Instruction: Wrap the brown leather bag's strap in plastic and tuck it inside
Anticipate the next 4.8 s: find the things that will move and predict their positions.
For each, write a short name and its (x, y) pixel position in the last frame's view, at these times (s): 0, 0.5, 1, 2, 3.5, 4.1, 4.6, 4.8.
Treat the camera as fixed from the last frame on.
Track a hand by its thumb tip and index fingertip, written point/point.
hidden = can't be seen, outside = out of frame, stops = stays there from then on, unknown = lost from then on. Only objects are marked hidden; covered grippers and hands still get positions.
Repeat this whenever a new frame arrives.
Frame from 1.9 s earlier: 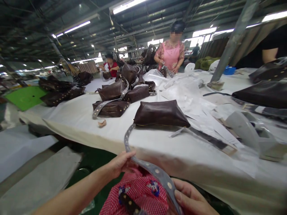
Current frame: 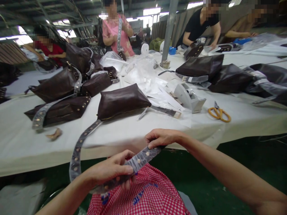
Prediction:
plastic-wrapped studded strap: (103, 186) (102, 186) (101, 186) (111, 172) (105, 182) (116, 186) (121, 183) (104, 184)
left hand: (135, 171)/(136, 166) (123, 173)/(122, 179) (120, 176)/(120, 180) (128, 164)/(128, 167) (136, 151)/(133, 140) (136, 149)/(134, 146) (139, 145)/(135, 140) (141, 143)/(136, 134)
right hand: (149, 149)/(152, 148) (152, 142)/(157, 141) (156, 137)/(160, 138) (149, 128)/(150, 132) (138, 137)/(133, 135) (144, 141)/(140, 136) (141, 142)/(139, 144) (143, 138)/(142, 141)

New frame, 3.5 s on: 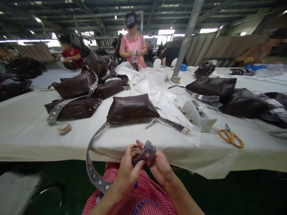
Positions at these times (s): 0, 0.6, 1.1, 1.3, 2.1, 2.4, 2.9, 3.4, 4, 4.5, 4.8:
plastic-wrapped studded strap: (110, 186) (120, 193) (125, 191) (108, 188) (108, 184) (103, 186) (115, 194) (114, 193) (119, 190) (121, 189) (122, 190)
left hand: (143, 160)/(141, 148) (144, 158)/(141, 154) (148, 155)/(143, 148) (149, 152)/(144, 142) (145, 155)/(144, 147) (143, 158)/(146, 157) (136, 150)/(133, 151) (141, 152)/(140, 153) (142, 160)/(144, 161) (144, 158)/(144, 156) (144, 163)/(144, 158)
right hand: (147, 146)/(140, 143) (151, 151)/(147, 145) (148, 152)/(145, 153) (150, 148)/(149, 151) (148, 150)/(151, 152) (147, 154)/(150, 156) (150, 160)/(145, 156) (143, 154)/(137, 146) (146, 158)/(137, 151) (142, 154)/(142, 150) (142, 158)/(142, 151)

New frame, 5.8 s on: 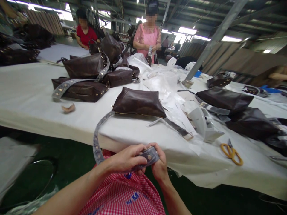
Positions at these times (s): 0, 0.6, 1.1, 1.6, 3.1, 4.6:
plastic-wrapped studded strap: (146, 159) (151, 155) (150, 153) (154, 148) (148, 138) (149, 131)
left hand: (147, 163)/(148, 159) (150, 159)/(151, 158) (150, 157)/(149, 160) (152, 150)/(154, 149) (145, 140)/(147, 142) (147, 133)/(145, 135)
right hand: (148, 155)/(148, 150) (151, 152)/(151, 146) (148, 150)/(148, 142) (153, 145)/(156, 141) (148, 137)/(148, 129) (159, 134)/(154, 122)

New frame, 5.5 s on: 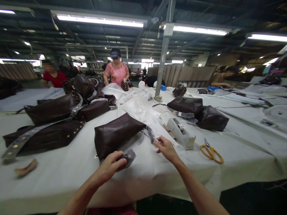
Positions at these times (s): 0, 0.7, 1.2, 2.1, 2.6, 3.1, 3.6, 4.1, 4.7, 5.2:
brown leather bag: (117, 134) (118, 137) (116, 136) (115, 142) (115, 143) (119, 143) (119, 144) (120, 144) (121, 145) (115, 141)
plastic-wrapped studded strap: (128, 158) (112, 179) (117, 167) (120, 160) (119, 161) (128, 160) (130, 166) (132, 166) (131, 169) (128, 158)
left hand: (127, 160)/(125, 165) (108, 184)/(109, 187) (114, 170)/(114, 174) (118, 165)/(118, 169) (117, 166)/(117, 170) (127, 163)/(127, 167) (127, 164)/(127, 167) (128, 164)/(129, 168) (130, 175)/(128, 175) (128, 161)/(126, 163)
right hand: (155, 141)/(156, 143) (153, 138)/(154, 139) (148, 136)/(148, 134) (135, 147)/(136, 154) (140, 161)/(142, 160) (133, 168)/(134, 165) (124, 173)/(127, 170) (124, 172)/(128, 173) (123, 181)/(125, 179) (177, 155)/(175, 157)

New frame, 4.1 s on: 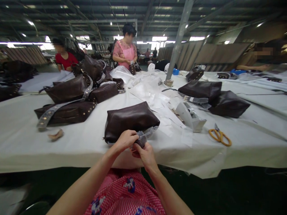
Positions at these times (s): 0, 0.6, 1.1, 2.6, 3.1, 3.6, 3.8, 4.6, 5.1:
plastic-wrapped studded strap: (141, 139) (140, 142) (137, 133) hidden hidden hidden (139, 137) stops
left hand: (138, 137)/(138, 141) (139, 146)/(137, 146) (138, 136)/(135, 137) unknown
right hand: (134, 143)/(137, 144) (133, 150)/(134, 149) (184, 134)/(182, 137) (169, 110)/(171, 110) (168, 110)/(171, 110) (171, 108)/(169, 107) (172, 114)/(173, 115) (176, 123)/(176, 125) (175, 120)/(176, 122)

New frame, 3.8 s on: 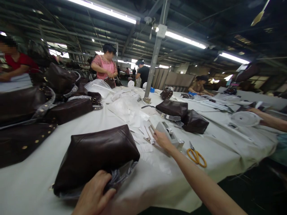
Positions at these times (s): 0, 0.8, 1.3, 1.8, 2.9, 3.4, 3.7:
bundle of paper strips: (149, 140) (153, 143) (151, 141) (149, 166) (149, 166) (155, 172) (155, 172)
single thin paper strip: hidden hidden hidden (156, 135) (156, 135) (155, 139) (144, 188)
left hand: (113, 188)/(113, 183) (113, 186)/(112, 186) (112, 186)/(111, 187) (113, 187)/(111, 185) (114, 187)/(111, 187) (114, 186)/(111, 186) (113, 188)/(112, 189)
right hand: (153, 137)/(154, 137) (158, 146)/(158, 148) (157, 143)/(157, 145) (154, 172)/(156, 174) (154, 169)/(156, 173) (163, 154)/(162, 156) (156, 190)/(149, 188)

